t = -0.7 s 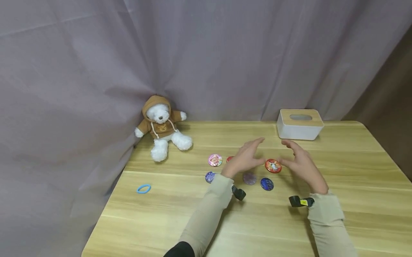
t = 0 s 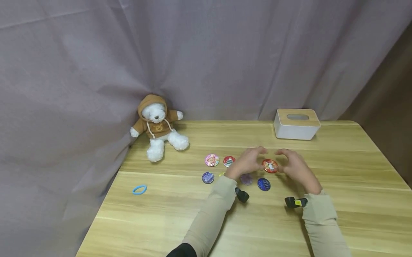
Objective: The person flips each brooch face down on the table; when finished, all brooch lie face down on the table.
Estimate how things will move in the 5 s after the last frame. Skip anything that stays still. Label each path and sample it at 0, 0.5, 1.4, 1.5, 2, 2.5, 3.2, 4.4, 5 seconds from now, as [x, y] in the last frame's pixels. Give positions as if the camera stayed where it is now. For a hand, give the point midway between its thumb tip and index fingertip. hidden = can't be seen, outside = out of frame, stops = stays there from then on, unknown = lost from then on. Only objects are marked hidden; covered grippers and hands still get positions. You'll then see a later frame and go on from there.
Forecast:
left hand: [272, 160] [272, 164] [270, 166] [270, 165] [271, 160] [272, 159] [270, 161] [268, 162] [250, 157]
right hand: [281, 161] [279, 167] [277, 167] [278, 166] [280, 163] [282, 164] [281, 164] [279, 160] [256, 158]

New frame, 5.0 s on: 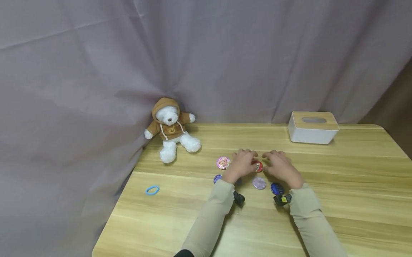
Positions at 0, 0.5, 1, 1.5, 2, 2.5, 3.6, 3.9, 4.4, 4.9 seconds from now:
left hand: [263, 161] [258, 166] [258, 168] [261, 164] [264, 160] [263, 161] [264, 163] [263, 162] [251, 161] [244, 165]
right hand: [269, 162] [265, 166] [265, 169] [267, 165] [272, 163] [272, 164] [271, 164] [270, 164] [257, 162] [250, 167]

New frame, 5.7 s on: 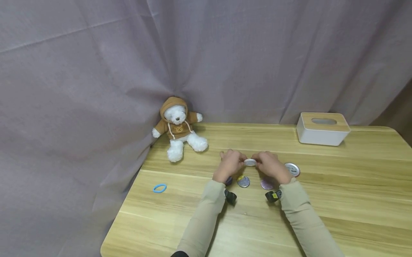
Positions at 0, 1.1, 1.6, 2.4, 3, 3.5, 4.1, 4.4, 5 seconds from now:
left hand: [253, 163] [251, 161] [252, 162] [233, 162] [232, 164] [233, 159] [233, 159] [233, 159] [233, 164]
right hand: [260, 164] [262, 163] [261, 164] [243, 162] stops

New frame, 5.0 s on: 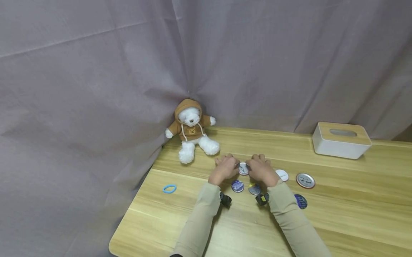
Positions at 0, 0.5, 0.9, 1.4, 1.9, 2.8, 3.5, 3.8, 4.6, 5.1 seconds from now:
left hand: [244, 170] [247, 165] [244, 169] [240, 181] [239, 187] [241, 185] [240, 183] [240, 184] [244, 180] [256, 183]
right hand: [255, 169] [254, 163] [252, 169] [252, 185] [250, 190] [250, 186] [249, 183] [249, 183] [250, 181] [264, 182]

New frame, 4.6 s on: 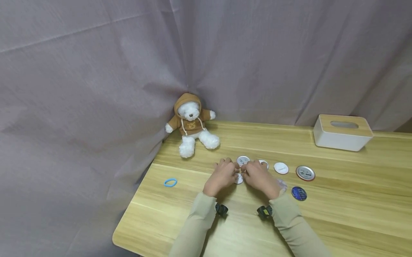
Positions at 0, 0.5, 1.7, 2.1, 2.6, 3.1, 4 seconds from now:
left hand: [244, 173] [255, 176] [261, 178] [261, 178] [260, 178] [259, 179] [272, 177]
right hand: [250, 174] [264, 175] [269, 180] [269, 182] [269, 181] [271, 182] [281, 178]

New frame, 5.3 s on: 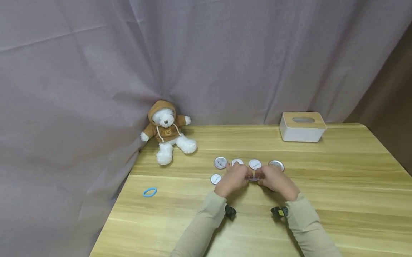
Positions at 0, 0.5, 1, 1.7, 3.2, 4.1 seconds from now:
left hand: [254, 180] [254, 176] [253, 175] [251, 179] [272, 186] [273, 184]
right hand: [263, 181] [263, 177] [262, 176] [262, 178] [282, 187] [279, 187]

